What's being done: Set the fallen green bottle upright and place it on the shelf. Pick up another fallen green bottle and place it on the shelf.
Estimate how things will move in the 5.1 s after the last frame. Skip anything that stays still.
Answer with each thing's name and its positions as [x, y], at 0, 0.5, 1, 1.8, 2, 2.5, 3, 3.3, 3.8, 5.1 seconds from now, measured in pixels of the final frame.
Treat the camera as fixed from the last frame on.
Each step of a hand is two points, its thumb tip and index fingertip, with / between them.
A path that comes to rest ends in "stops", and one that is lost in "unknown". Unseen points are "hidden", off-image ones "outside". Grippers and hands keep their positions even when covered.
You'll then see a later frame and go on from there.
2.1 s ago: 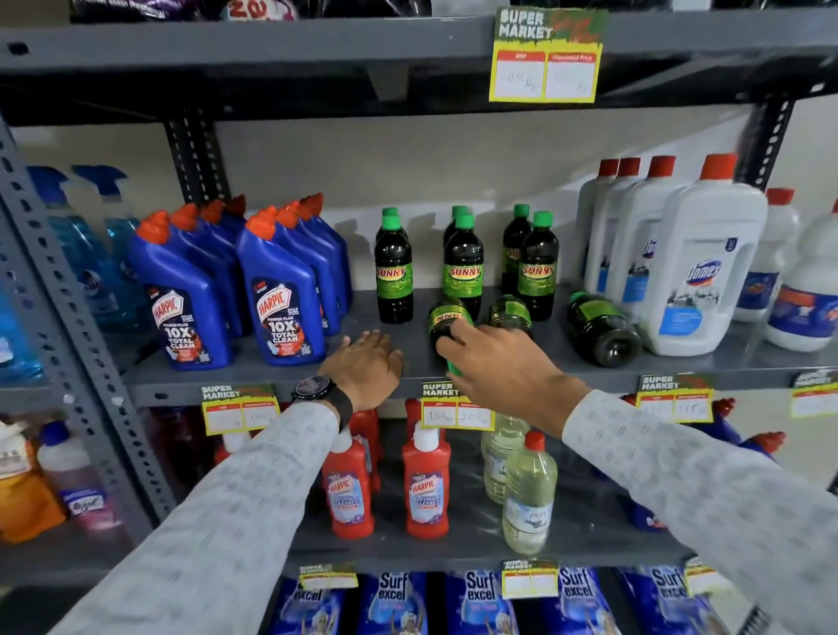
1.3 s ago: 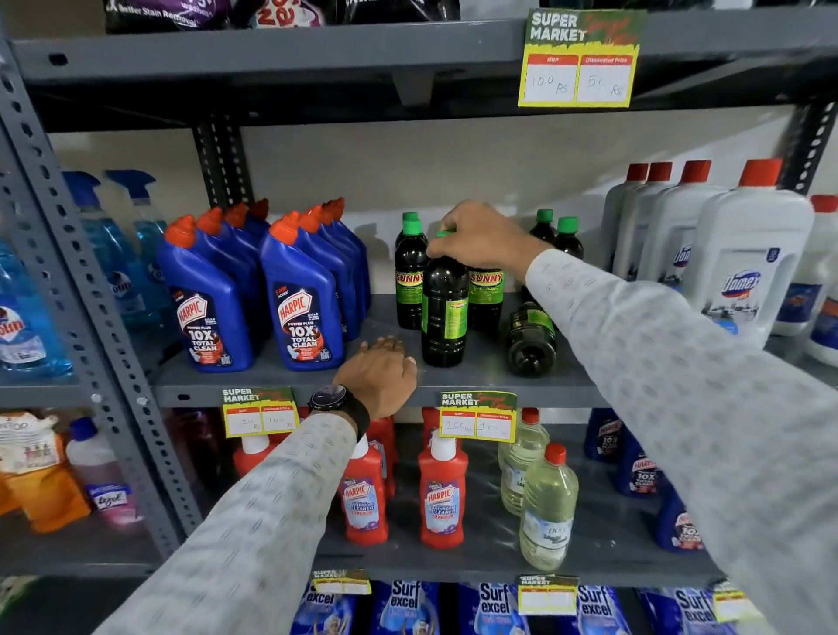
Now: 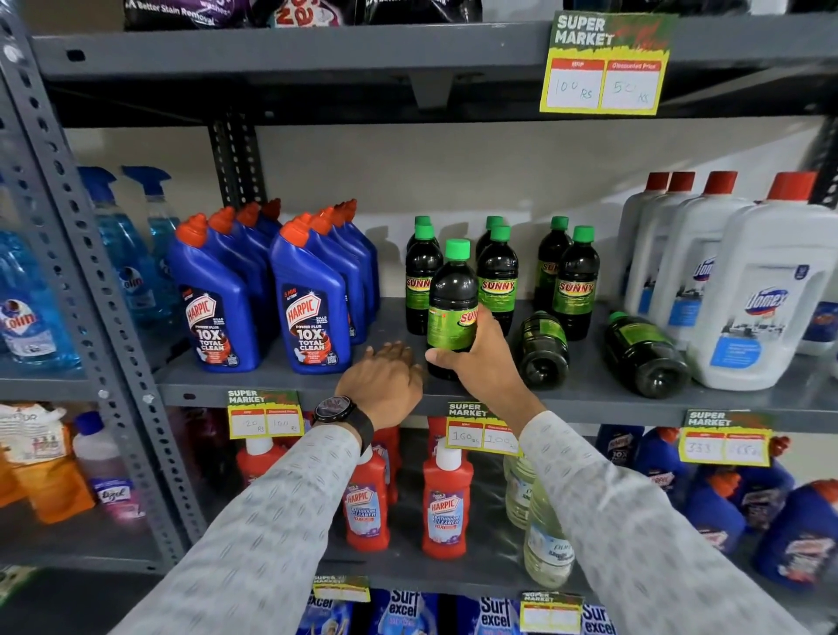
dark Sunny bottle with green cap: [543, 348] [543, 348] [546, 321] [549, 286] [544, 295] [527, 319] [528, 318] [530, 318] [526, 319] [521, 319]
right hand: [425, 357]/[455, 311] [420, 359]/[459, 318] [497, 293]/[530, 250] [519, 290]/[553, 283] [513, 317]/[561, 288] [501, 342]/[548, 299] [505, 350]/[525, 315] [503, 356]/[523, 317] [500, 357]/[522, 314] [624, 350]/[650, 337]

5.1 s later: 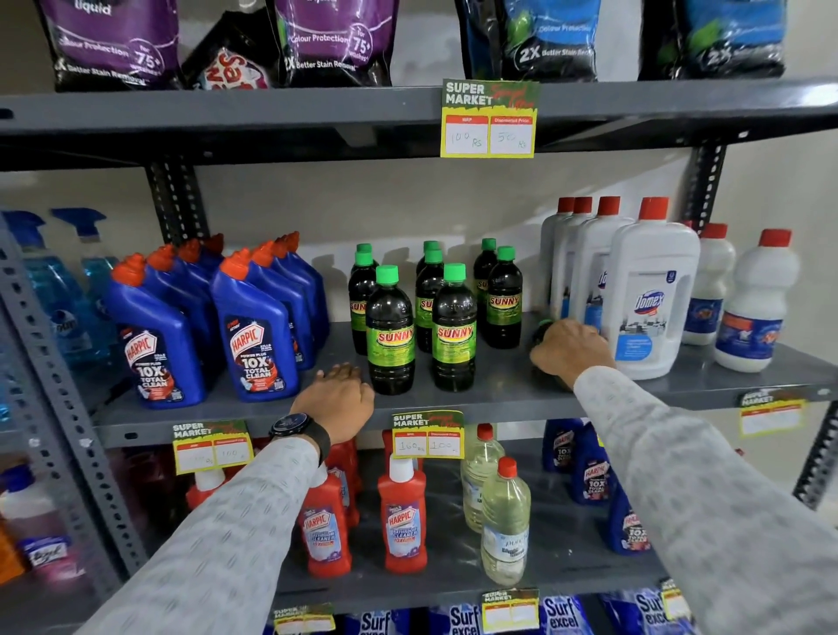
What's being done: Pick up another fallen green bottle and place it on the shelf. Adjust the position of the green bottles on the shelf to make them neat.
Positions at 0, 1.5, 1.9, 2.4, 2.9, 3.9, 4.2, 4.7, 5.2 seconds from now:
dark Sunny bottle with green cap: [390, 335] [390, 335] [390, 335] [390, 335] [390, 335] [364, 335] stops
dark Sunny bottle with green cap: [454, 333] [454, 333] [454, 333] [454, 333] [454, 333] [436, 331] stops
dark Sunny bottle with green cap: [555, 348] [519, 329] stops
left hand: [362, 384]/[354, 367] [362, 385]/[354, 367] [361, 383]/[355, 368] [361, 383]/[354, 367] [360, 379]/[358, 373] [380, 376]/[351, 331] [375, 376]/[348, 332] [376, 376]/[349, 329] [459, 372]/[396, 320]
right hand: [545, 353]/[567, 340] [486, 353]/[517, 325] [495, 360]/[523, 324] [494, 356]/[536, 320] [504, 340]/[549, 312] [421, 374]/[455, 334] [425, 375]/[458, 336] [424, 377]/[456, 335] [492, 363]/[547, 328]

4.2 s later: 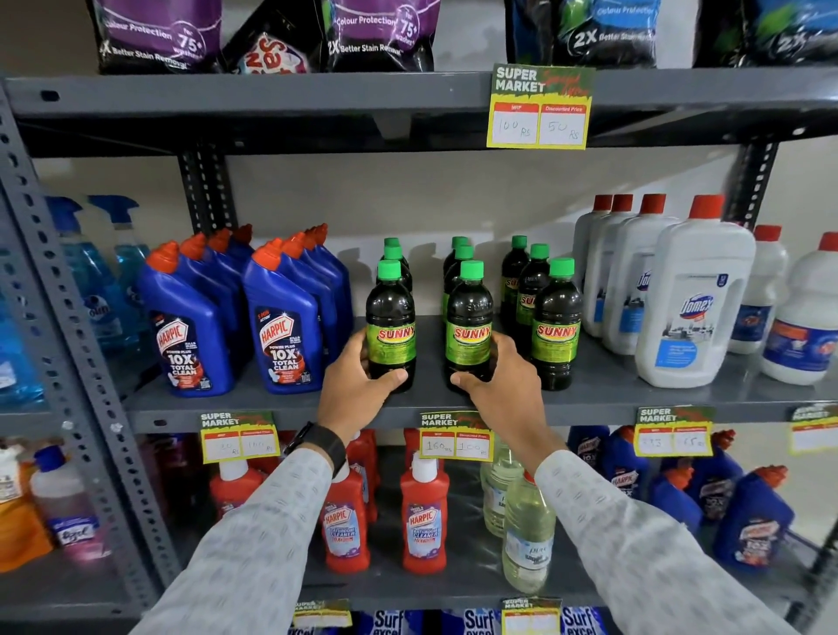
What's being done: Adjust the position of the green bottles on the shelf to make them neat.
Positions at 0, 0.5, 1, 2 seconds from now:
left hand: [404, 373]/[378, 327] [406, 373]/[379, 324] [493, 372]/[429, 316] [493, 380]/[468, 328]
right hand: [455, 374]/[490, 335] [454, 376]/[488, 334] [525, 364]/[584, 331] [548, 369]/[579, 332]

